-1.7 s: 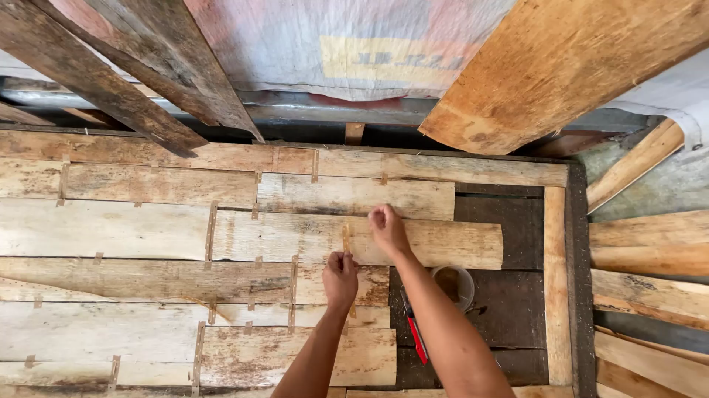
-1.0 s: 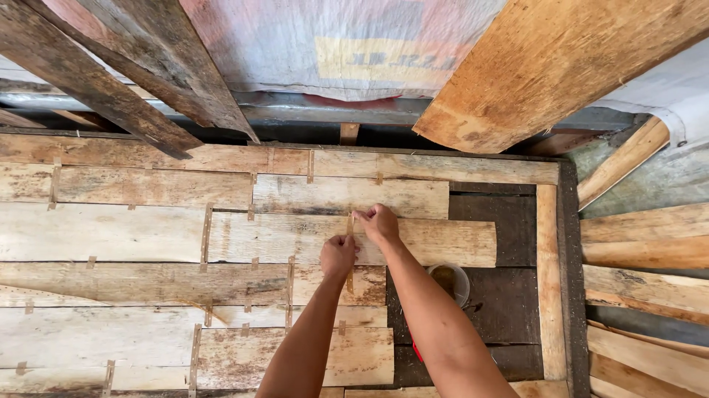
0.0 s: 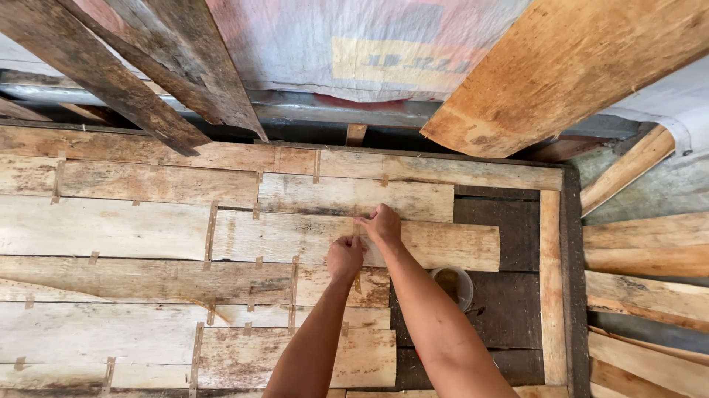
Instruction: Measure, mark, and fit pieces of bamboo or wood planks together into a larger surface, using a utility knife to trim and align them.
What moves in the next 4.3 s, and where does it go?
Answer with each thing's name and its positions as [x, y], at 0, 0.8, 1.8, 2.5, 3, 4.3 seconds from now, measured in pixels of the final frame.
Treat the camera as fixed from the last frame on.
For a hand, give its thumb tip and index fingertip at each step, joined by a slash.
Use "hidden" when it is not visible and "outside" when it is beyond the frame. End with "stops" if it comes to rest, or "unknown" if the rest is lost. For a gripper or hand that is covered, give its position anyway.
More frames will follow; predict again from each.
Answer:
brown paper tape strip: [357, 238] [373, 256] [384, 285] [437, 296] [440, 289] [345, 280]
left hand: [357, 236]/[359, 246] [369, 262]/[364, 261] [386, 291]/[388, 291] [436, 306]/[425, 311] [442, 300]/[426, 309] [342, 297]/[346, 304]
right hand: [351, 220]/[374, 219] [354, 217]/[373, 219] [390, 278]/[392, 277] [445, 293]/[474, 280] [438, 300]/[478, 281] [405, 265]/[406, 261]

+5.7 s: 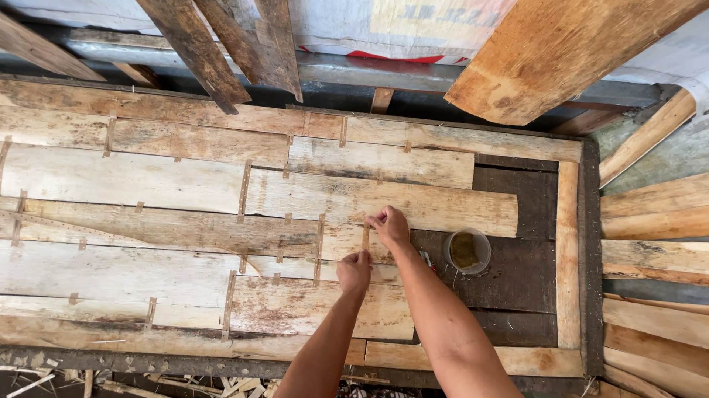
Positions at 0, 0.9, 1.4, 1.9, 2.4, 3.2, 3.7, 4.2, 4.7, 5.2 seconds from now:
red utility knife: [429, 263] [429, 263] [429, 263] [429, 263] [437, 282] [413, 265] [373, 235] [360, 223] stops
brown paper tape strip: [366, 240] [365, 242] [357, 248] [348, 256] [352, 275] stops
left hand: [364, 249]/[371, 262] [364, 250]/[370, 264] [396, 269]/[394, 272] [347, 267]/[340, 249] [389, 301]/[386, 276] [339, 238]/[335, 214] [337, 233]/[333, 209] stops
right hand: [365, 220]/[378, 222] [362, 228]/[381, 221] [364, 231]/[382, 221] [378, 219]/[383, 219] [435, 291]/[448, 275] [412, 273]/[415, 261] [382, 241]/[373, 225] [372, 225]/[360, 217] [369, 224]/[357, 215] [367, 221]/[367, 217]

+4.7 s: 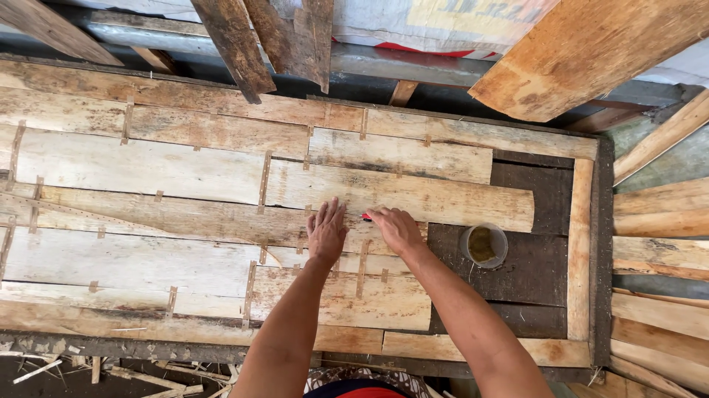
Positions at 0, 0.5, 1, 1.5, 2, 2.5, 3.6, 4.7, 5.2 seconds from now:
red utility knife: [369, 217] [372, 217] [376, 217] [388, 218] [394, 221] [405, 212] [383, 216] [376, 219] [385, 220]
left hand: [345, 230]/[343, 204] [344, 230]/[346, 205] [343, 230]/[346, 204] [344, 230]/[346, 204] [342, 230]/[346, 206] [346, 225]/[348, 219] [343, 226]/[350, 213] [342, 230]/[348, 208] [342, 229]/[348, 207]
right hand: [380, 219]/[368, 209] [378, 216]/[377, 211] [384, 218]/[378, 210] [401, 222]/[389, 210] [409, 226]/[397, 214] [405, 218]/[405, 207] [397, 218]/[382, 205] [382, 219]/[380, 215] [397, 223]/[386, 212]

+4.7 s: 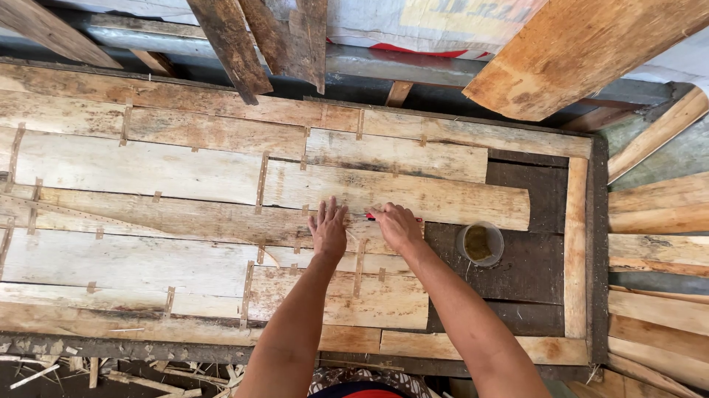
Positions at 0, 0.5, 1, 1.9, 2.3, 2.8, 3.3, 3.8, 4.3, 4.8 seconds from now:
red utility knife: [372, 217] [383, 217] [393, 219] [406, 213] [424, 228] stops
left hand: [340, 229]/[345, 207] [339, 228]/[345, 206] [338, 227]/[344, 206] [336, 228]/[343, 206] [338, 228]/[342, 207] [338, 229]/[343, 207] [339, 228]/[340, 207] [338, 233]/[341, 222] [360, 240]/[369, 211] [356, 241]/[370, 212]
right hand: [379, 217]/[377, 213] [393, 221]/[382, 211] [408, 221]/[389, 210] [408, 216]/[407, 203] [370, 230]/[369, 219] [377, 219]/[373, 220] [334, 223]/[338, 223] [380, 265]/[372, 267] [393, 220]/[385, 210] [383, 221]/[383, 214]

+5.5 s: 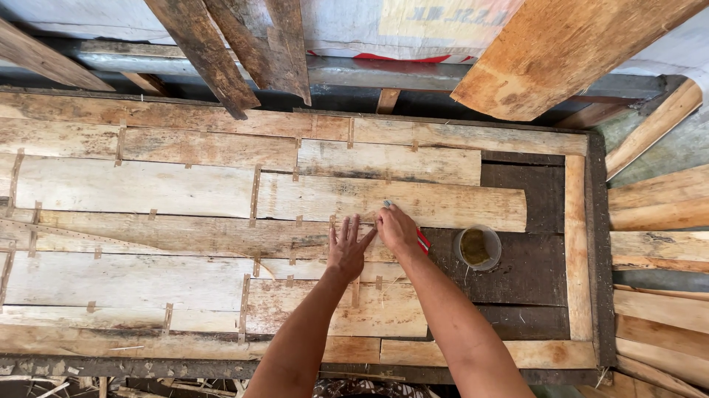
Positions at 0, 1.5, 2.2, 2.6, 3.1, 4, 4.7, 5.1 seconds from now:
brown paper tape strip: [357, 292] [357, 292] [357, 292] [360, 274] [325, 301] [296, 309] [326, 326] [355, 351]
left hand: [355, 250]/[376, 225] [358, 249]/[374, 222] [358, 253]/[362, 218] [354, 235]/[355, 217] [307, 260]/[315, 252] [306, 260]/[309, 248] [322, 271]/[325, 265] [335, 285]/[338, 276]
right hand: [379, 222]/[382, 221] [395, 204]/[399, 198] [394, 246]/[382, 221] [388, 254]/[379, 228] [370, 250]/[367, 231] [339, 266]/[346, 256] [383, 272]/[386, 270] [400, 294]/[395, 288]

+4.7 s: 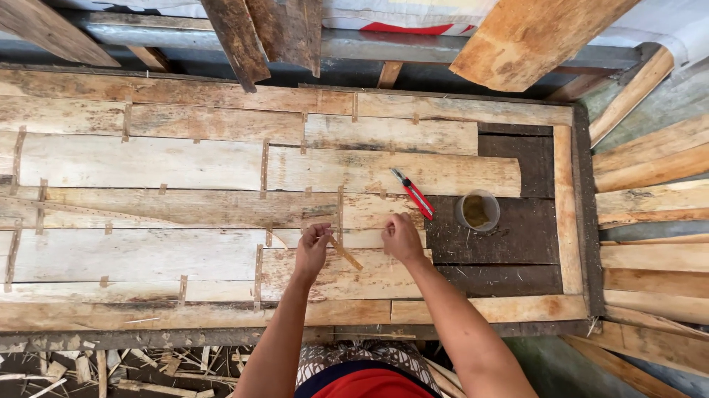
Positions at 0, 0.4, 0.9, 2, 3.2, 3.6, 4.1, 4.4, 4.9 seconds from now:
brown paper tape strip: [346, 254] [362, 263] [363, 267] [378, 270] [391, 247] [386, 249] stops
left hand: [328, 232]/[329, 227] [340, 243]/[343, 236] [337, 251]/[338, 245] [363, 251]/[361, 240] [386, 253]/[385, 259] [383, 246]/[383, 253] stops
right hand: [385, 229]/[389, 227] [402, 249]/[398, 243] [404, 256]/[406, 255] [378, 257]/[380, 245] [401, 233]/[405, 222] [385, 226]/[389, 222] [380, 226]/[389, 224] [378, 226]/[389, 225] [375, 233]/[389, 223]

